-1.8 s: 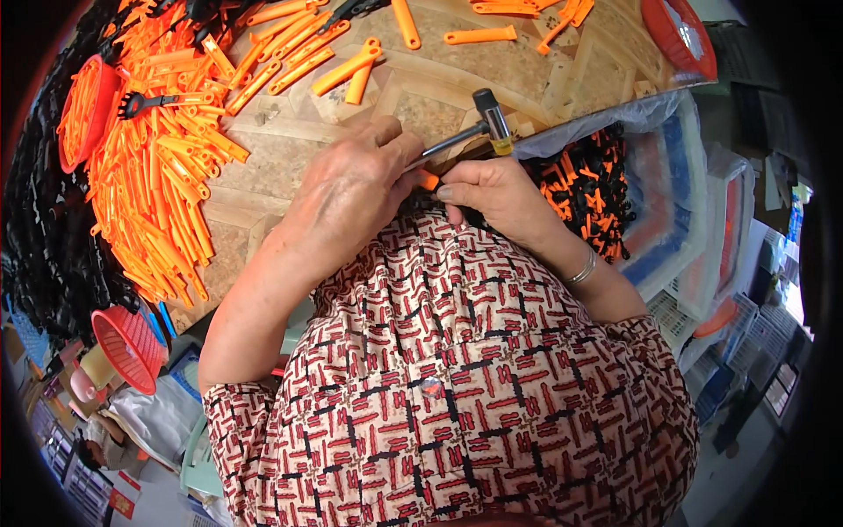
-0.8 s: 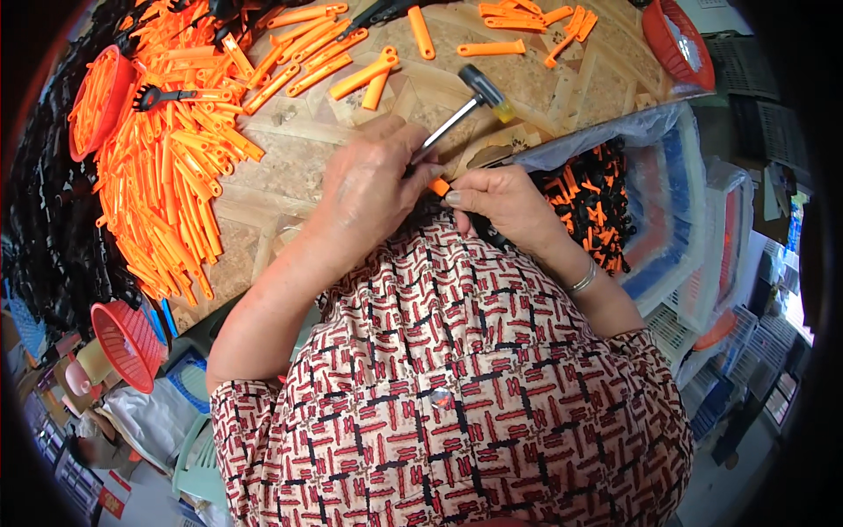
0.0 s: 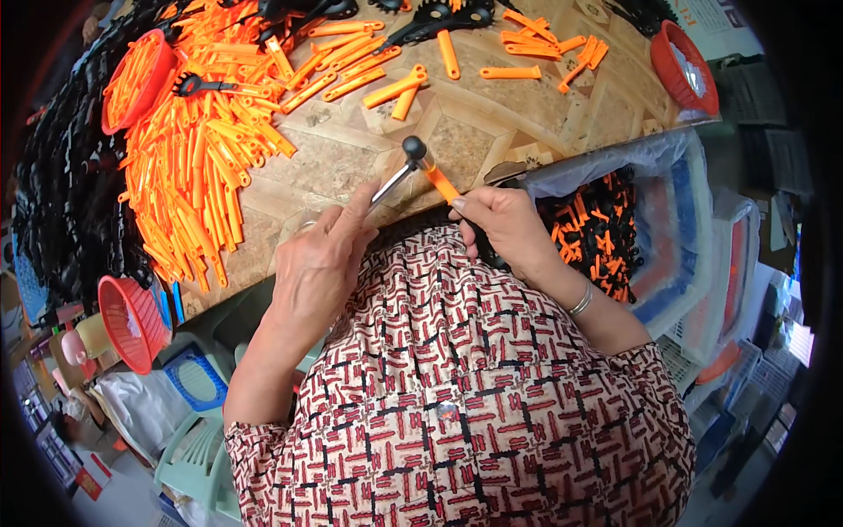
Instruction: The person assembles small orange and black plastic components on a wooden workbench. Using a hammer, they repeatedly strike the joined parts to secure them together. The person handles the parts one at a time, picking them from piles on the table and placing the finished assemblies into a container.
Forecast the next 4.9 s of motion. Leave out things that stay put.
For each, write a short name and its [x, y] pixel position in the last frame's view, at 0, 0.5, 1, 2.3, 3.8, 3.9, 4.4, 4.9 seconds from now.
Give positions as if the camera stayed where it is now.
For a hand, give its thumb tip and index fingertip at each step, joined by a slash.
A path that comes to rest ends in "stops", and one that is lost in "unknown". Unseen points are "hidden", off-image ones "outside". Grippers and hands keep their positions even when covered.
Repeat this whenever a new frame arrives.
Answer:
small mallet with yellow and black head: [393, 182] [414, 185] [373, 64] [315, 95] [290, 130] [296, 136] [316, 138] [315, 88]
orange handle half: [510, 72] [510, 72] [510, 72] [394, 110] [350, 131] [352, 137] [364, 146] [457, 161]
black pasta server head: [421, 22] [421, 22] [421, 22] [421, 22] [403, 128] [412, 131] [406, 139] [498, 189]
left hand: [358, 237]/[370, 182] [369, 235]/[392, 191] [363, 101]/[356, 86] [368, 117]/[372, 117] [327, 146]/[330, 142] [329, 155]/[330, 148] [345, 174]/[340, 162] [328, 126]/[315, 112]
right hand: [455, 201]/[453, 222] [447, 197]/[446, 213] [602, 121]/[608, 114] [401, 93]/[391, 71] [405, 127]/[401, 126] [402, 140]/[403, 134] [407, 156]/[401, 130] [497, 202]/[496, 195]

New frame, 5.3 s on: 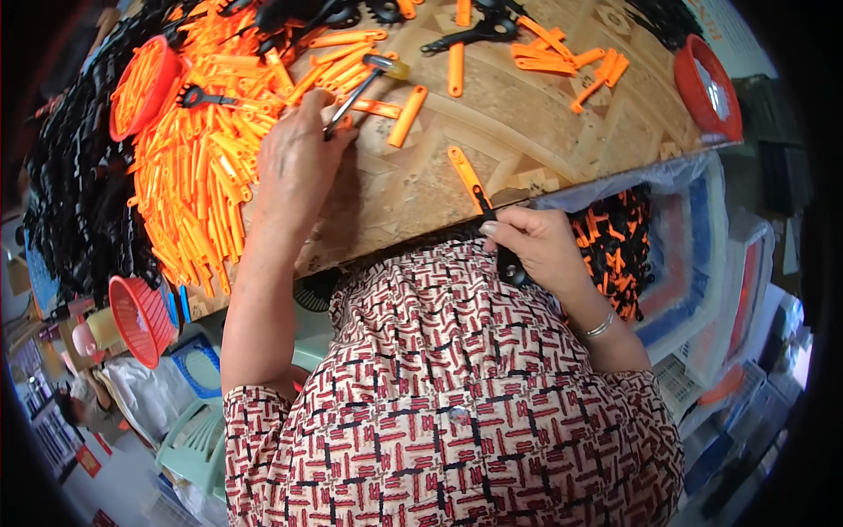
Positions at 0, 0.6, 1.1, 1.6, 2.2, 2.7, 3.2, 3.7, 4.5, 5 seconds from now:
small mallet with yellow and black head: [353, 97] [357, 117] [405, 106] [453, 107] [480, 111] [464, 189] [438, 187] [349, 111] [282, 89] [223, 69]
orange handle half: [468, 177] [462, 177] [456, 174] [470, 186] [486, 177] [489, 179] [488, 178] [606, 215] hidden hidden
black pasta server head: [503, 250] [502, 259] [493, 260] [505, 263] [518, 256] [517, 258] [520, 258] [634, 237] hidden hidden
orange handle half: hidden [347, 157] [417, 190] [469, 182] [485, 174] [489, 177] [487, 176] [606, 213] hidden hidden
black pasta server head: [474, 33] [474, 33] [474, 33] [474, 33] [474, 33] [474, 33] [474, 33] [474, 33] [455, 28] [456, 22]
left hand: [347, 127]/[326, 108] [346, 158]/[336, 142] [430, 160]/[422, 146] [471, 155]/[462, 145] [478, 160]/[463, 143] [411, 236]/[432, 192] [412, 253]/[427, 203] [365, 166]/[357, 139] [315, 126]/[311, 117] [233, 102]/[225, 85]
right hand: [486, 227]/[491, 241] [477, 226]/[481, 245] [471, 225]/[474, 243] [479, 224]/[479, 244] [498, 204]/[497, 233] [498, 210]/[493, 228] [498, 211]/[495, 227] [639, 228]/[642, 229] [479, 37]/[469, 21] [484, 33]/[472, 17]

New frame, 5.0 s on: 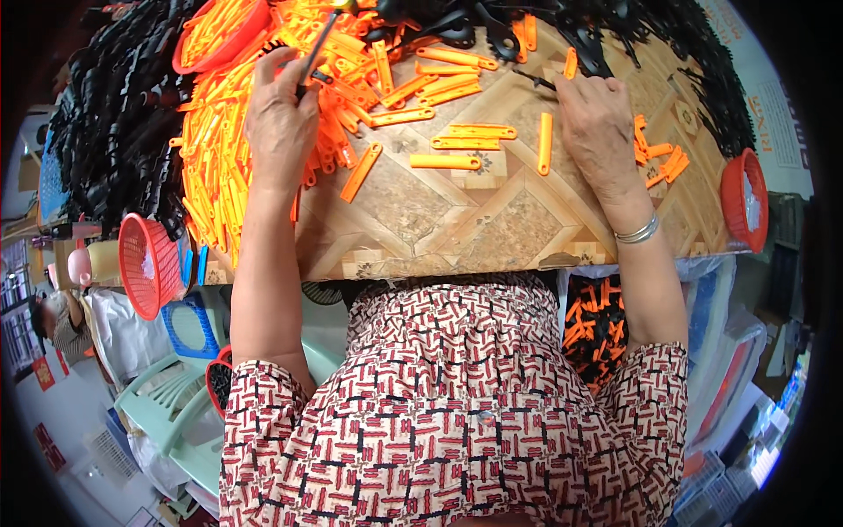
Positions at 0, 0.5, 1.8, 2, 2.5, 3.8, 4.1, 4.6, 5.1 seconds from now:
small mallet with yellow and black head: [317, 47] [470, 115] [515, 163] [515, 165] [517, 168] [550, 217] [550, 222] [488, 186] [497, 235]
black pasta server with orange handle: [320, 79] [434, 145] [520, 269] [521, 270] [524, 267] [525, 259] [525, 260] [528, 267] [532, 267]
orange handle half: [361, 171] hidden [518, 238] [516, 238] [517, 233] hidden [524, 250] [521, 233] [527, 235]
black pasta server head: [549, 86] [577, 104] stops
left hand: [317, 83]/[314, 63] [419, 147]/[444, 121] [519, 216]/[510, 207] [516, 216]/[508, 205] [520, 218]/[511, 206] [521, 249]/[526, 228] [518, 255]/[523, 230] [457, 241]/[465, 202] [449, 262]/[492, 242]
right hand: [563, 98]/[558, 80] [513, 148]/[508, 110] [513, 272]/[513, 292] [514, 269]/[512, 290] [519, 257]/[513, 281] [525, 262]/[518, 281] [525, 265]/[518, 286] [528, 262]/[516, 278] [531, 262]/[518, 278]

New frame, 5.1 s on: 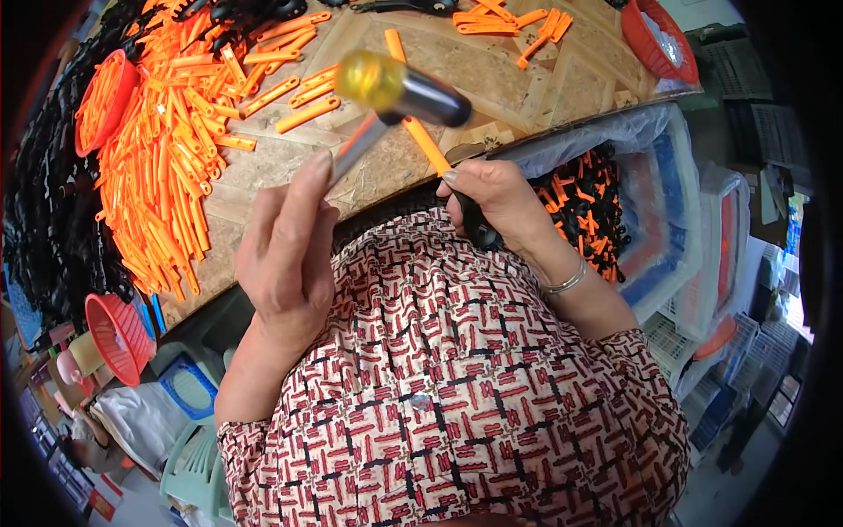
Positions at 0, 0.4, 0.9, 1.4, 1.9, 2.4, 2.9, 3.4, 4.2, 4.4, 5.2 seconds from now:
small mallet with yellow and black head: [358, 145] [382, 136] [272, 133] [266, 145] [340, 96] [259, 107] [261, 101] [283, 108] [323, 143] [333, 149] [315, 142]
black pasta server head: [411, 4] [411, 4] [411, 4] [411, 4] [411, 4] outside [379, 97] [377, 120] [383, 152] [387, 157] [375, 155]
orange handle half: [487, 29] [487, 29] [487, 29] [465, 41] [376, 120] [324, 128] [319, 124] [324, 137] [328, 166] [336, 171] [326, 164]
left hand: [331, 197]/[340, 148] [319, 196]/[348, 153] [274, 177]/[255, 140] [296, 181]/[290, 161] [364, 145]/[358, 125] [310, 138]/[310, 139] [305, 137]/[297, 134] [309, 150]/[291, 160] [310, 180]/[294, 178] [317, 191]/[301, 186] [311, 183]/[298, 187]
right hand: [448, 174]/[443, 197] [447, 175]/[445, 197] [614, 114]/[618, 109] [501, 47]/[498, 40] [429, 111]/[415, 95] outside [399, 97]/[390, 88] [384, 123]/[382, 112] [393, 158]/[389, 147] [396, 160]/[387, 152] [388, 155]/[386, 153]

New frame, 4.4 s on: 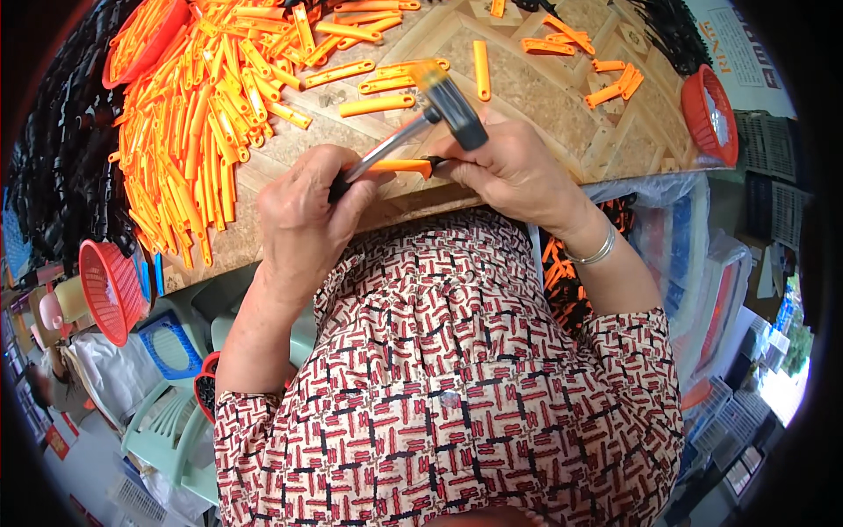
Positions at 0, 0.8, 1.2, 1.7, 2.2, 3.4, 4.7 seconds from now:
small mallet with yellow and black head: [391, 142] [372, 131] [364, 122] [389, 129] [396, 128] [416, 53] [423, 97]
black pasta server head: [440, 162] [429, 160] [438, 148] [442, 151] [442, 153] [464, 185] [493, 239]
orange handle half: [396, 166] [386, 155] [383, 154] [397, 152] [400, 154] [415, 171] [450, 165]
orange handle half: [377, 104] [377, 104] [377, 104] [377, 104] [377, 104] [390, 103] [450, 162]
left hand: [366, 180]/[352, 171] [358, 170]/[345, 172] [367, 165]/[348, 169] [368, 170]/[362, 166] [372, 170]/[362, 166] [392, 107]/[380, 86] [414, 143]/[411, 132]
right hand: [448, 168]/[441, 157] [441, 160]/[440, 159] [446, 154]/[434, 146] [446, 158]/[427, 145] [446, 159]/[435, 149] [469, 198]/[474, 180] [466, 192]/[465, 219]

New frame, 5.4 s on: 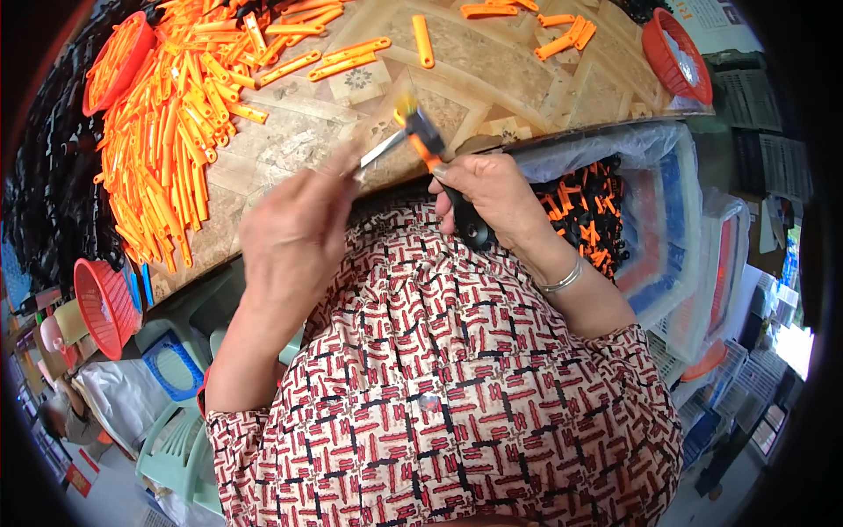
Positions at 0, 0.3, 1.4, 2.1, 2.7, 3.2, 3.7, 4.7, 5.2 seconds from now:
small mallet with yellow and black head: [382, 149] [379, 154] [333, 138] [259, 107] [206, 16] [280, 33] [312, 30] [434, 124] [345, 56]
pair of black pasta servers with orange handles: hidden hidden hidden hidden hidden outside outside [406, 35] [453, 23]
left hand: [347, 188]/[356, 147] [332, 199]/[352, 151] [311, 179]/[308, 153] [266, 156]/[275, 136] [229, 37]/[210, 26] [278, 60]/[262, 76] [307, 58]/[288, 66] [408, 153]/[395, 101] [322, 92]/[323, 70]
right hand: [437, 170]/[434, 194] [438, 177]/[433, 194] [478, 24]/outside outside outside outside outside [413, 73]/[396, 71] [455, 60]/[443, 56]

